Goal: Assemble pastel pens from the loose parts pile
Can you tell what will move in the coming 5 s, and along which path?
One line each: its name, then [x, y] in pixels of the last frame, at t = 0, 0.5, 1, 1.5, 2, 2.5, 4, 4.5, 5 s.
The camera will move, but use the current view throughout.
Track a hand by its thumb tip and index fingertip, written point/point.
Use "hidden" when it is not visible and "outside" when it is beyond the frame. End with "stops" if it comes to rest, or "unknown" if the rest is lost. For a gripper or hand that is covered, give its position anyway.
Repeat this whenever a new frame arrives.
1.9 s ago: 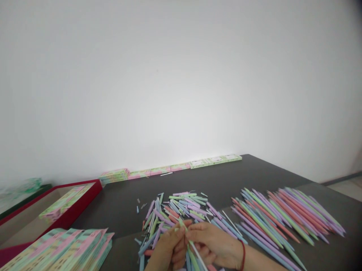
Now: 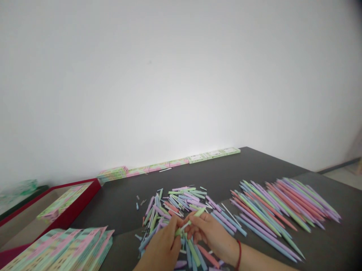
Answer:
green pen tip section with white refill: [194, 217] [204, 204] [193, 233] [205, 244] [204, 238] [207, 217] [212, 204] [216, 200] [216, 198]
green pen barrel: [179, 232] [170, 234] [189, 246] [195, 235] [196, 234] [192, 223] [200, 226] [200, 226] [200, 223]
left hand: [178, 236]/[183, 235] [177, 222]/[179, 220] [192, 225]/[191, 220] [188, 251]/[198, 227] [194, 241]/[199, 237] [188, 218]/[189, 221] [194, 230]/[197, 235] [197, 232]/[201, 234] [201, 227]/[203, 232]
right hand: [189, 217]/[186, 225] [200, 200]/[200, 211] [186, 243]/[194, 255] [195, 229]/[196, 232] [195, 226]/[198, 234] [200, 211]/[196, 220] [205, 208]/[205, 216] [206, 203]/[206, 210] [206, 200]/[205, 209]

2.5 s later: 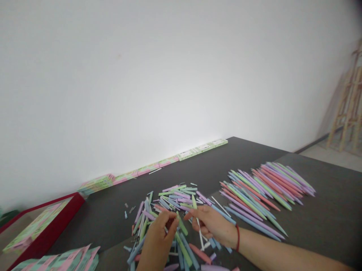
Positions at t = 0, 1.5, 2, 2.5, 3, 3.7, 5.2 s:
green pen tip section with white refill: [197, 215] [199, 202] [202, 197] [202, 195] [201, 198] [198, 193] [197, 199]
green pen barrel: [182, 224] [191, 225] [191, 225] [190, 223] [186, 220] stops
left hand: [177, 220]/[179, 223] [185, 231]/[188, 235] [188, 232]/[192, 234] [191, 227]/[193, 231] [185, 224]/[190, 225] stops
right hand: [189, 210]/[186, 220] [192, 208]/[192, 216] [193, 202]/[193, 210] [192, 200]/[192, 209] [188, 203]/[188, 209] [189, 208]/[185, 208] [189, 208]/[185, 209]

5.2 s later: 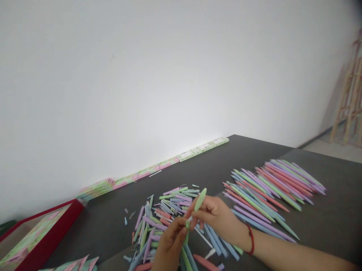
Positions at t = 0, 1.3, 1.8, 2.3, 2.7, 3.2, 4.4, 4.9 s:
green pen tip section with white refill: [199, 202] [214, 226] [211, 230] [210, 245] [203, 263] [205, 228] [206, 225] [205, 224]
green pen barrel: [188, 224] hidden hidden hidden hidden hidden [178, 214] [183, 215]
right hand: [191, 213]/[186, 214] [211, 220]/[207, 243] [208, 230]/[197, 240] [210, 248]/[210, 249] [216, 270]/[208, 270] [214, 233]/[213, 237] [215, 230]/[218, 242] [208, 230]/[215, 240]

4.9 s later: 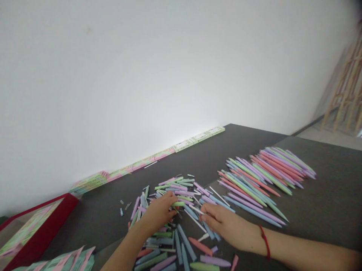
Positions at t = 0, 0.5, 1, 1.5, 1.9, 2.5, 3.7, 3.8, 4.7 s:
green pen tip section with white refill: [199, 212] [190, 202] [186, 203] [186, 203] [189, 190] [185, 201] [187, 217] [188, 212] [181, 203]
green pen barrel: [178, 204] [175, 206] [162, 203] [164, 210] [176, 214] [182, 222] hidden hidden [165, 238]
small green pen plunger: hidden hidden [179, 211] [180, 210] [183, 192] hidden hidden hidden [175, 214]
left hand: [173, 212]/[178, 210] [177, 212]/[178, 212] [173, 207]/[172, 204] [171, 209]/[172, 207] [181, 218]/[186, 226] [188, 224]/[192, 224] unknown
right hand: [202, 217]/[209, 226] [192, 208]/[193, 214] [184, 210]/[186, 213] [182, 209]/[179, 211] [185, 195]/[182, 200] [181, 206]/[177, 207] [197, 225]/[195, 219] [198, 222]/[196, 216] [174, 213]/[179, 216]

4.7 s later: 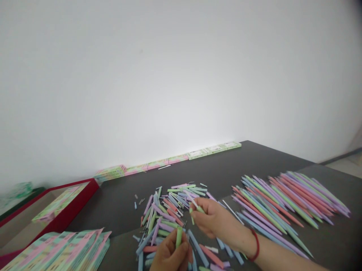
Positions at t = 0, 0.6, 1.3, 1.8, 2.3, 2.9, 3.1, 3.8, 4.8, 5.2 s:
green pen tip section with white refill: [197, 206] [194, 214] [193, 216] [195, 222] [199, 226] [187, 208] [193, 210] [193, 218] [193, 221] [199, 254]
green pen barrel: [179, 238] [179, 236] [178, 234] [175, 234] [179, 238] [173, 220] [169, 220] [169, 222] [165, 219] [167, 221]
small green pen plunger: [192, 216] [187, 222] [187, 222] [188, 229] [191, 233] [182, 218] [180, 218] [181, 222] hidden hidden
left hand: [190, 241]/[187, 251] [189, 240]/[189, 248] [188, 239]/[187, 241] [185, 238]/[184, 242] [190, 244]/[187, 249] [182, 223]/[180, 227] [178, 219]/[177, 222] [177, 225]/[176, 230] [176, 220]/[173, 225] [178, 223]/[177, 230]
right hand: [191, 215]/[194, 219] [185, 221]/[190, 225] [187, 222]/[188, 227] [189, 229]/[193, 235] [196, 231]/[195, 236] [194, 213]/[192, 216] [198, 212]/[196, 217] [201, 222]/[195, 222] [203, 228]/[201, 234] [209, 264]/[207, 259]

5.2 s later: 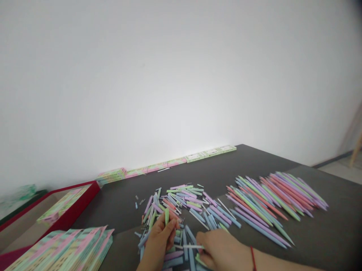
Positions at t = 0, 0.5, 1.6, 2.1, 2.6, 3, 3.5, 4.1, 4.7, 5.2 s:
green pen tip section with white refill: [196, 247] [185, 242] [185, 204] [181, 210] [192, 208] [192, 213] [192, 218] [194, 225] [196, 228] [190, 230]
green pen barrel: [167, 218] [163, 216] [163, 217] [165, 218] [163, 216] [165, 218] [167, 220] [171, 223] stops
small green pen plunger: hidden hidden [179, 211] [178, 215] [176, 215] [179, 217] [179, 222] [183, 226] hidden hidden
left hand: [176, 218]/[176, 226] [173, 216]/[173, 223] [174, 216]/[172, 219] [175, 217]/[175, 221] [171, 215]/[172, 221] [175, 217]/[175, 224] [177, 221]/[177, 228] [179, 225]/[180, 230] [181, 228]/[182, 235] [180, 229]/[181, 236]
right hand: [205, 256]/[203, 252] [198, 243]/[195, 240] [182, 209]/[183, 213] [179, 215]/[179, 222] [199, 208]/[200, 214] [199, 212]/[200, 218] [201, 217]/[204, 225] [205, 227]/[193, 223] [204, 234]/[187, 221] [198, 235]/[195, 238]

